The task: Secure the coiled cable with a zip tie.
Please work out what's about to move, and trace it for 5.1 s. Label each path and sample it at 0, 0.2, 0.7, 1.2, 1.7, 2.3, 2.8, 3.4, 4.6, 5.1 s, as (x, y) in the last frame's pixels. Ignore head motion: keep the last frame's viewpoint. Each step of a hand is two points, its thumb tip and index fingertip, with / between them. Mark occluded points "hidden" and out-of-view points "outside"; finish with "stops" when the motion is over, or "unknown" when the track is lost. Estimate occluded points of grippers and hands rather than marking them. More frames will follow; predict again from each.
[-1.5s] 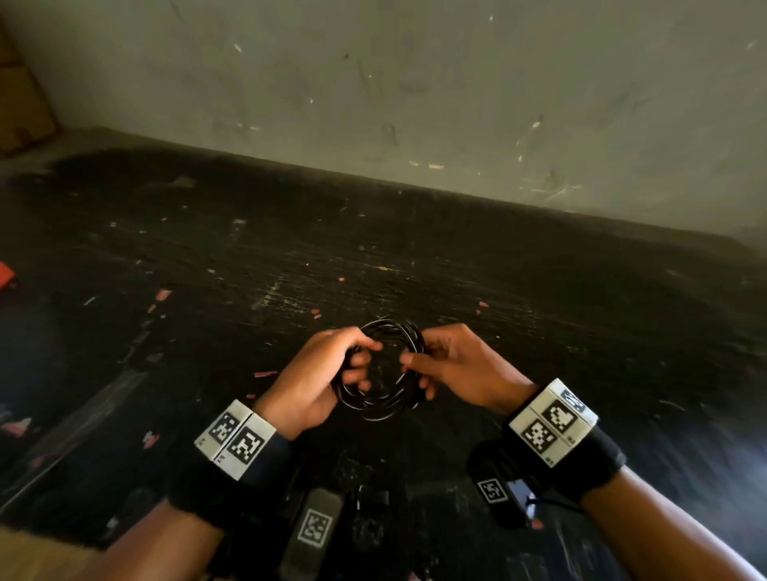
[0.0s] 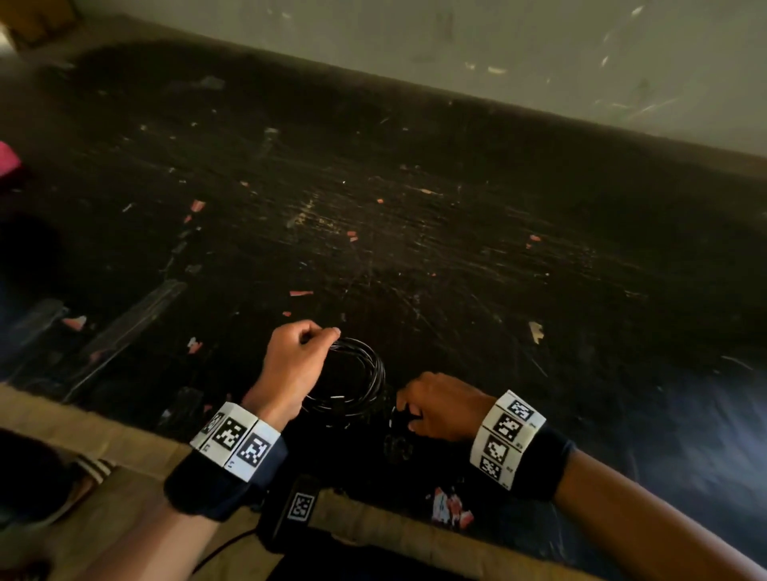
coiled black cable: (344, 377) (353, 385) (489, 392) (575, 393) (615, 391) (601, 349) (590, 322) (609, 324) (625, 331) (598, 357)
black cable tie: hidden (397, 408) (509, 338) (595, 328) (639, 323) (636, 286) (721, 318) (625, 276) (628, 267) (622, 292)
left hand: (339, 326)/(338, 346) (350, 329)/(344, 347) (509, 338)/(502, 359) (584, 328)/(591, 346) (633, 329)/(637, 361) (612, 271)/(619, 296) (595, 249)/(587, 278) (607, 250)/(608, 281) (622, 274)/(626, 295) (604, 286)/(594, 322)
right hand: (407, 420)/(398, 406) (409, 418)/(402, 408) (515, 346)/(506, 334) (604, 340)/(608, 338) (646, 323)/(638, 316) (675, 312)/(668, 261) (705, 334)/(695, 319) (621, 319)/(616, 315) (627, 294)/(630, 284) (610, 306)/(616, 280)

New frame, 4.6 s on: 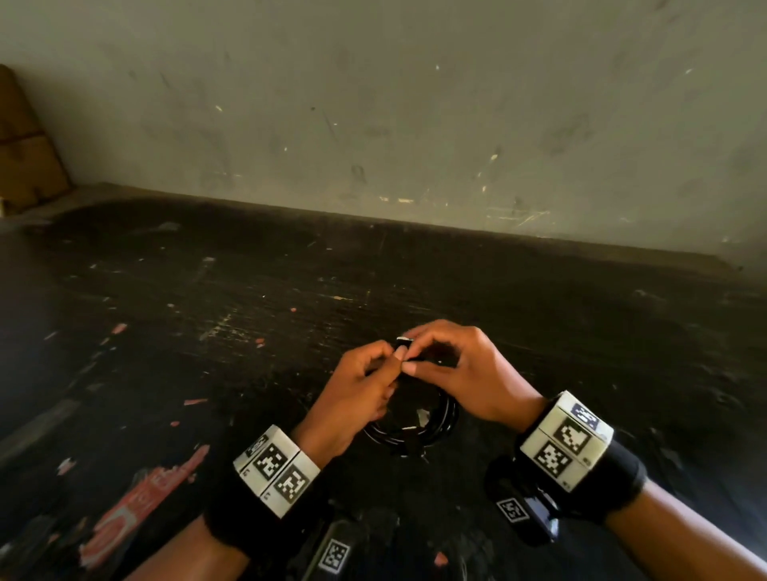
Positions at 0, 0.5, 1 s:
coiled black cable: (410, 401) (399, 429) (426, 415)
black cable tie: (404, 345) (411, 367) (460, 402)
left hand: (404, 351)/(410, 369) (400, 363)/(396, 396) (390, 424)/(392, 413)
right hand: (405, 368)/(404, 359) (402, 380)/(401, 357) (459, 403)/(464, 391)

